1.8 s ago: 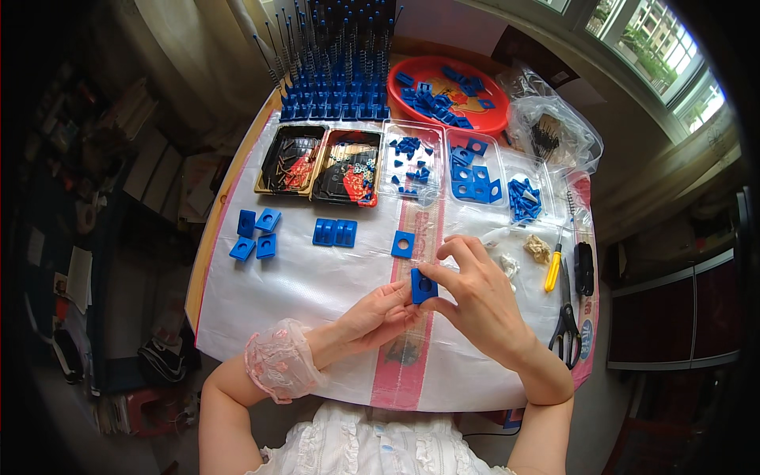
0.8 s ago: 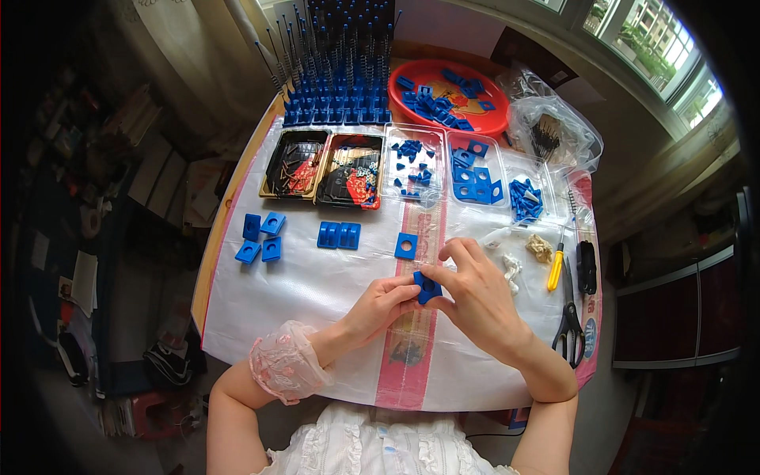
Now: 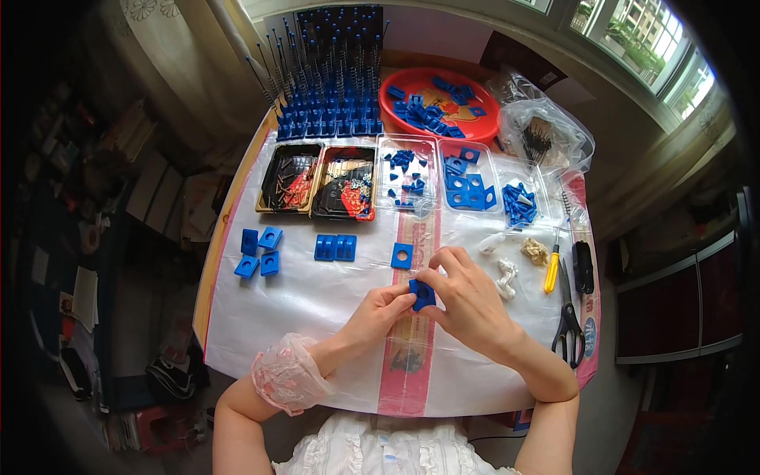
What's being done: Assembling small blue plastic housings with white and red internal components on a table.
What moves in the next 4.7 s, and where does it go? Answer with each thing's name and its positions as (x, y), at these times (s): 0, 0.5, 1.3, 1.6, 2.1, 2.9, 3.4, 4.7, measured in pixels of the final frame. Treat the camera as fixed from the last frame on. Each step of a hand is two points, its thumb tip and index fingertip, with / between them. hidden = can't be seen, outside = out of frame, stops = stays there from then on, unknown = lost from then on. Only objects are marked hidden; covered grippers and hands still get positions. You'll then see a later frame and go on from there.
assembled blue plastic housing with round hole: (422, 294) (421, 291) (430, 307) (432, 309) (432, 308) (434, 309) stops
left hand: (413, 296)/(427, 296) (410, 290)/(427, 288) (422, 306)/(438, 301) (422, 307)/(440, 303) (422, 309)/(439, 302) (425, 309)/(443, 305) (424, 309)/(442, 305) (429, 316)/(443, 311)
right hand: (430, 308)/(427, 279) (461, 282)/(462, 247) (445, 303)/(432, 293) (443, 303)/(432, 296) stops

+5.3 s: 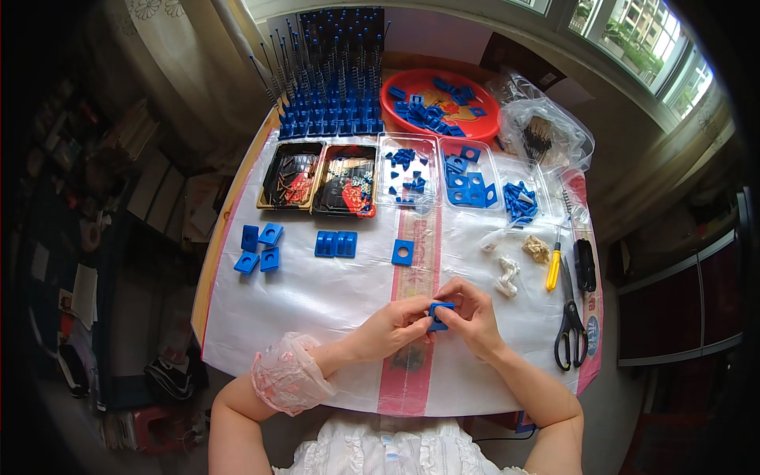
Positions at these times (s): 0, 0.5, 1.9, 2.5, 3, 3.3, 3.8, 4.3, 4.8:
assembled blue plastic housing with round hole: (439, 316) (439, 315) (436, 308) (433, 302) (437, 309) (440, 315) (434, 304) (436, 306) (438, 312)
left hand: (430, 320)/(446, 313) (430, 318)/(446, 313) (429, 310)/(444, 308) (423, 302)/(441, 300) (428, 309)/(447, 307) (431, 318)/(447, 312) (425, 305)/(443, 302) (425, 307)/(444, 304) (429, 313)/(446, 312)

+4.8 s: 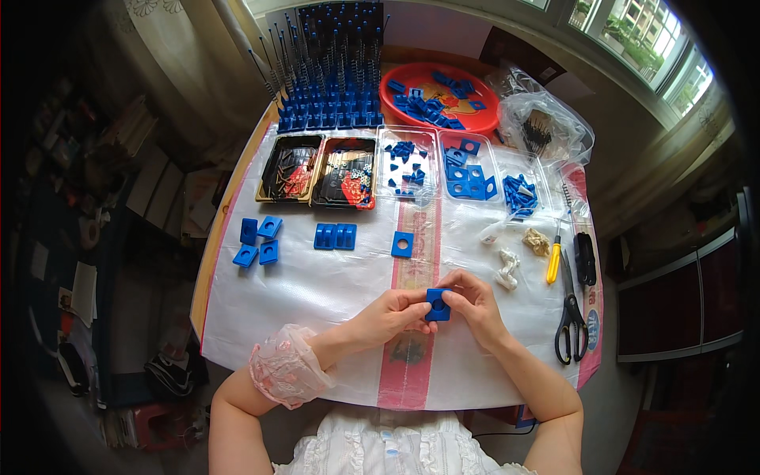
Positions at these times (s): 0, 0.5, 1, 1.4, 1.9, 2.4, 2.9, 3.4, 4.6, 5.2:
assembled blue plastic housing with round hole: (438, 304) (439, 307) (434, 296) (431, 293) (293, 245) (292, 231) stops
flat blue plate with round hole: (403, 243) (403, 243) (403, 243) (403, 243) (403, 243) (403, 243) (403, 243) (403, 243) (443, 284) (451, 282)
blue plastic base with two ribs: (346, 236) (346, 236) (346, 236) (346, 236) (346, 236) (346, 236) (346, 236) (355, 246) (364, 255) (364, 255)
left hand: (429, 305)/(447, 305) (431, 309)/(449, 307) (424, 295)/(442, 296) (424, 294)/(441, 281) (291, 246)/(289, 238) (291, 226)/(285, 222) (314, 229)/(309, 216) (349, 254)/(358, 236) (435, 298)/(444, 266) (437, 281)/(451, 279)
right hand: (442, 296)/(441, 289) (439, 298)/(439, 295) (438, 303)/(435, 285) (458, 278)/(446, 271) (451, 282)/(442, 278) (446, 288)/(438, 286) (446, 290)/(438, 288) (443, 291)/(436, 291) (457, 279)/(452, 279) (464, 275)/(463, 279)

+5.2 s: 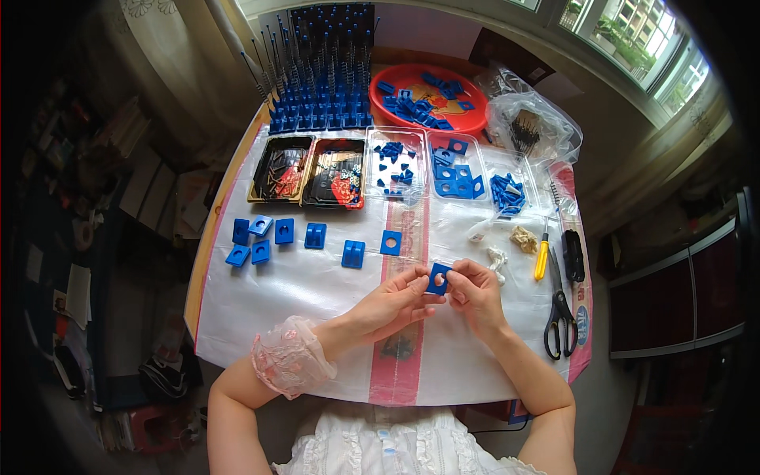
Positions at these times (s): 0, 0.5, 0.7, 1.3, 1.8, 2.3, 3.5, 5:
flat blue plate with round hole: (438, 279) (433, 282) (435, 286) (422, 268) (419, 267) (418, 266) (423, 272) (418, 266)
left hand: (424, 278)/(439, 276) (418, 274)/(433, 282) (420, 278)/(434, 286) (407, 263)/(426, 269) (404, 262)/(423, 266) (403, 262)/(421, 264) (409, 265)/(423, 270) (402, 262)/(421, 264)
right hand: (451, 272)/(450, 276) (490, 239)/(505, 222) (482, 240)/(496, 223) (495, 236)/(498, 230) (519, 226)/(512, 225) (501, 242)/(487, 245) (503, 239)/(509, 238) (510, 238)/(513, 241)

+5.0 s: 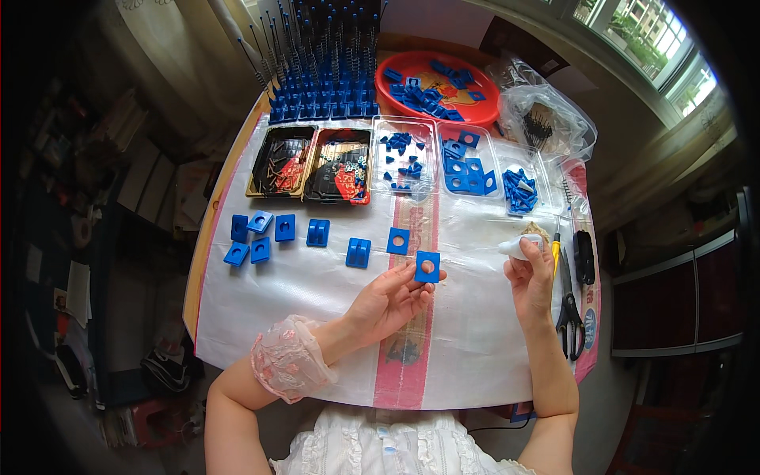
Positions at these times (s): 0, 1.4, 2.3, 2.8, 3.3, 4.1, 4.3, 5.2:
flat blue plate with round hole: (427, 267) (426, 266) (416, 254) stops
left hand: (411, 263)/(430, 264) (410, 261)/(426, 263) (401, 250)/(415, 255) (400, 252)/(414, 255) (404, 256)/(409, 254) (405, 254)/(416, 255) stops
right hand: (524, 240)/(527, 243) (526, 240)/(531, 240) (518, 244)/(525, 245) (518, 245)/(525, 248) (518, 247)/(527, 250) (515, 255)/(524, 260) stops

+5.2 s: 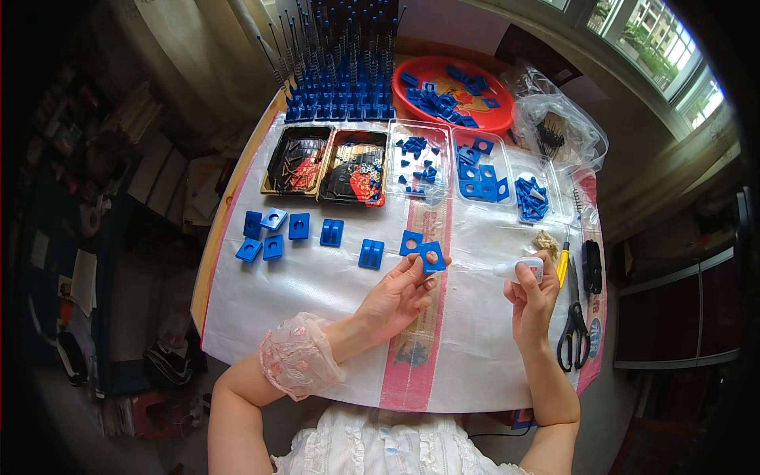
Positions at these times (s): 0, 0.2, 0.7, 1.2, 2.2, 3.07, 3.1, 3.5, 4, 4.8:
flat blue plate with round hole: (432, 256) (431, 258) (431, 259) (432, 260) (432, 261) (445, 279) (445, 280) (451, 288) (453, 290) (463, 292)
left hand: (418, 257)/(430, 258) (416, 257)/(431, 257) (413, 254)/(433, 258) (415, 256)/(431, 260) (416, 257)/(431, 263) (425, 272)/(447, 274) (426, 274)/(448, 276) (434, 286)/(450, 280) (435, 286)/(452, 282) (439, 288)/(463, 296)
right hand: (520, 263)/(528, 268) (530, 257)/(533, 263) (533, 249)/(531, 236) (516, 246)/(521, 233) (495, 260)/(504, 235) (449, 309)/(457, 258) (448, 310)/(455, 258) (447, 312)/(448, 266) (448, 312)/(449, 269) (462, 310)/(468, 276)

